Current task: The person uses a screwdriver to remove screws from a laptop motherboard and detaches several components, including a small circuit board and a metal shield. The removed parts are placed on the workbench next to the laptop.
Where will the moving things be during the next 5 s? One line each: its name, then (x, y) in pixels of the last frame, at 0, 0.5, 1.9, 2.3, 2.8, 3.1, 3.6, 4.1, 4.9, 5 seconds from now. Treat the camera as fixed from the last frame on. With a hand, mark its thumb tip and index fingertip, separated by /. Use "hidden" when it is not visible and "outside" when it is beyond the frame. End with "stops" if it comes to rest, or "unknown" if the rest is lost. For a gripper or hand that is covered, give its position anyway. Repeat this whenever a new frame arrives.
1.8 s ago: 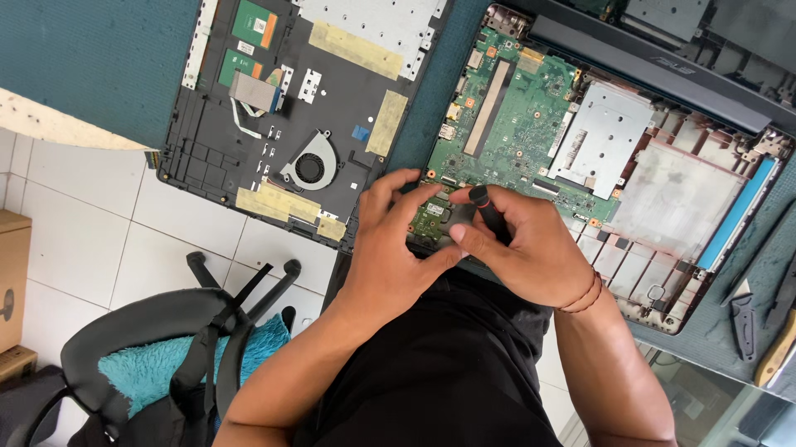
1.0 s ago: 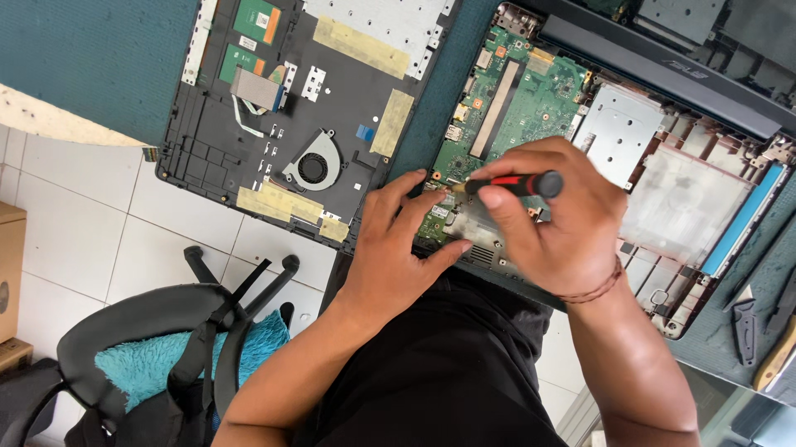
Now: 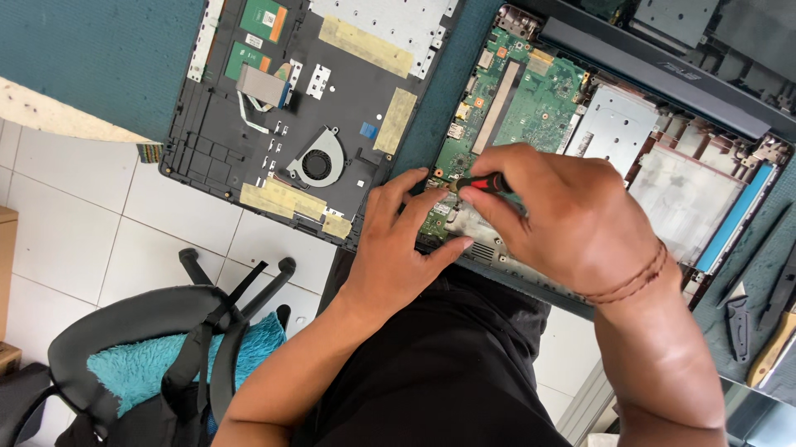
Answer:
black and red screwdriver: (486, 183) hidden hidden hidden hidden hidden hidden (481, 180) (505, 177) (505, 175)
right hand: (467, 195)/(483, 165) (497, 195)/(475, 209) (469, 178)/(457, 180) (466, 175)/(457, 172) (466, 162)/(470, 164) (468, 161)/(486, 161) (458, 180)/(484, 159) (481, 183)/(473, 157) (484, 168)/(488, 156) (481, 167)/(488, 157)

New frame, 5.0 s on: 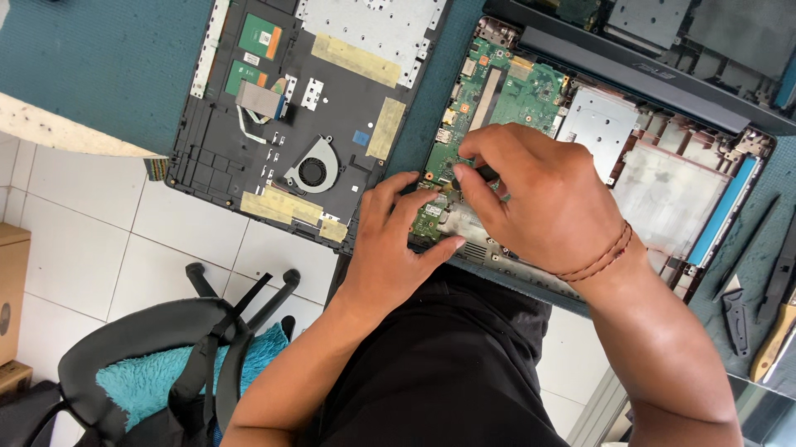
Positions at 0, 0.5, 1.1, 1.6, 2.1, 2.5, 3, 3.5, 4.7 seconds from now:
black and red screwdriver: (486, 173) (495, 178) (479, 188) (490, 185) (500, 182) (561, 168) (542, 211) (542, 229) (487, 308)
left hand: (459, 239)/(438, 196) (460, 239)/(438, 194) (458, 239)/(439, 194) (458, 240)/(438, 194) (460, 239)/(437, 195) (462, 239)/(439, 186) (452, 228)/(443, 208) (451, 234)/(451, 230) (460, 296)/(453, 291)
right hand: (464, 167)/(469, 156) (469, 165)/(472, 154) (458, 173)/(455, 162) (450, 178)/(453, 170) (473, 168)/(479, 147) (559, 134)/(584, 130) (538, 172)/(550, 177) (541, 184)/(547, 185) (484, 299)/(462, 280)

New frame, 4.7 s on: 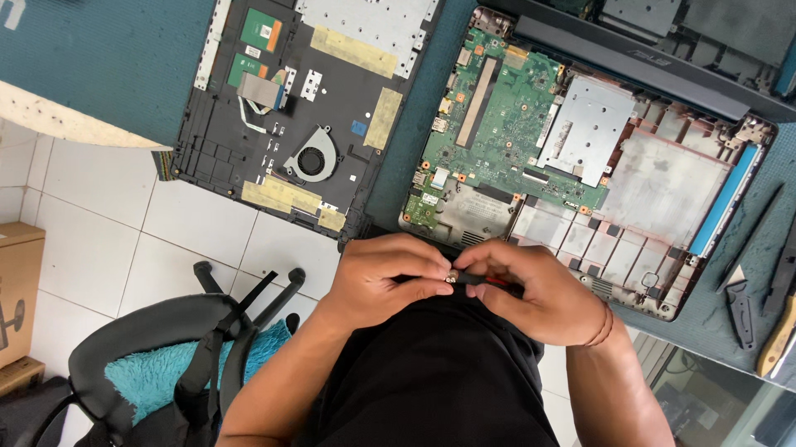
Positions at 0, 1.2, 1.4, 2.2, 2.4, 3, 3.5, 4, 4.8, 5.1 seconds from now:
black and red screwdriver: (473, 279) (469, 223) (506, 217) (514, 228) (509, 239) stops
small green circuit board: (424, 205) (424, 205) (424, 205) (424, 205) (424, 205) (424, 205) (433, 206) (426, 205) (358, 158) (343, 118)
left hand: (454, 280)/(447, 274) (422, 237)/(414, 208) (428, 241)/(416, 208) (429, 241)/(417, 208) (427, 242)/(416, 207) (422, 239)/(416, 206) (422, 241)/(416, 209) (417, 242)/(408, 214) (320, 191)/(308, 177) (328, 174)/(300, 135)
right hand: (479, 286)/(458, 267) (437, 227)/(455, 229) (491, 215)/(493, 202) (506, 231)/(508, 212) (496, 229)/(503, 210) (433, 231)/(439, 223) (442, 230)/(449, 226) (442, 225)/(442, 229) (381, 169)/(381, 170) (368, 125)/(366, 128)

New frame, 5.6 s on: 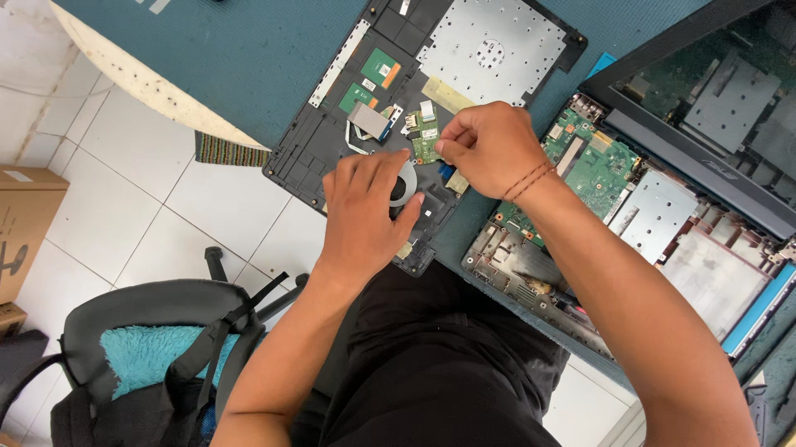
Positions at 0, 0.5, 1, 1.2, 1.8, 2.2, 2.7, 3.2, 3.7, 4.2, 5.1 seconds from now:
black and red screwdriver: (555, 294) (555, 294) (555, 294) (555, 294) (541, 288) (580, 294) (730, 318) (736, 296) (724, 282) (694, 262) (684, 266)
left hand: (417, 196)/(408, 155) (429, 195)/(419, 164) (495, 244)/(497, 243) (552, 295)/(545, 291) (572, 310)/(564, 285) (576, 305)/(572, 275) (632, 331)/(627, 304) (641, 341)/(643, 308) (656, 343)/(668, 276) (654, 333)/(673, 270) (660, 325)/(663, 266)
right hand: (444, 142)/(442, 142) (446, 141)/(445, 142) (571, 256)/(575, 259) (617, 309)/(622, 312) (594, 319)/(609, 296) (640, 324)/(644, 309) outside (789, 291)/outside (766, 276)/(792, 284) (723, 256)/(763, 261) (769, 284)/(758, 282)

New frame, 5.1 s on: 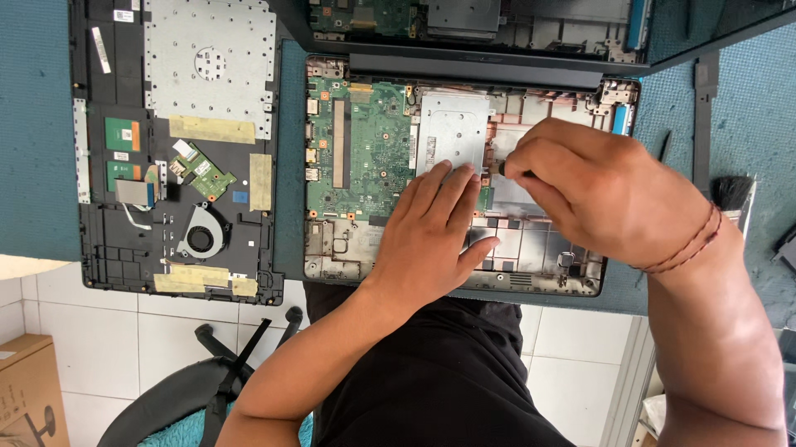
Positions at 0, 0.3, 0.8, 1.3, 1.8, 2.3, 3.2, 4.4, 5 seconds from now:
black and red screwdriver: (504, 168) (506, 165) (505, 166) (503, 166) (518, 156) (511, 162) (533, 154) (535, 157) (530, 161)
right hand: (523, 169)/(513, 172) (510, 162)/(529, 163) (524, 162)/(490, 163) (511, 172)/(501, 154) (494, 151)/(527, 146) (515, 152)/(515, 149) (519, 145)/(545, 139) (530, 151)/(536, 139) (527, 153)/(530, 141)

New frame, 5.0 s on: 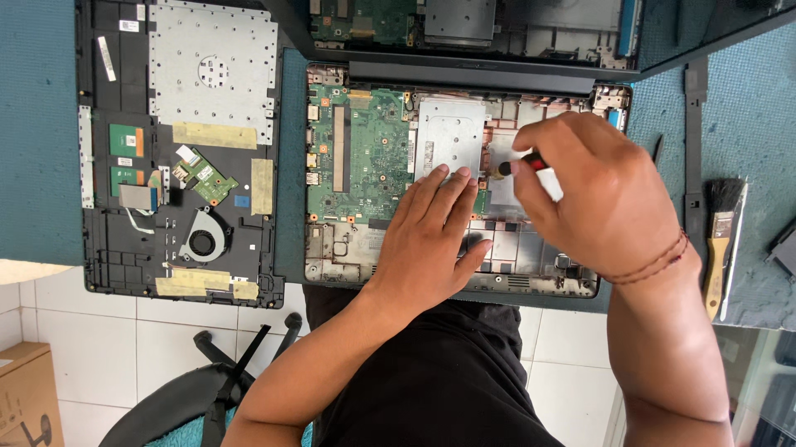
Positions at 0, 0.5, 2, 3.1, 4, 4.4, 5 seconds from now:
black and red screwdriver: (525, 164) (530, 159) (519, 210) (456, 221) (434, 178) (428, 176) (419, 174)
left hand: (487, 243)/(473, 185) (487, 242)/(474, 184) (437, 233)/(439, 230) (410, 243)/(401, 228) (411, 225)/(387, 193) (424, 239)/(411, 202) (415, 233)/(399, 203)
right hand: (522, 156)/(524, 144) (516, 149)/(538, 141) (534, 199)/(550, 180) (454, 221)/(467, 194) (410, 172)/(431, 163) (393, 185)/(417, 200) (414, 177)/(415, 158)

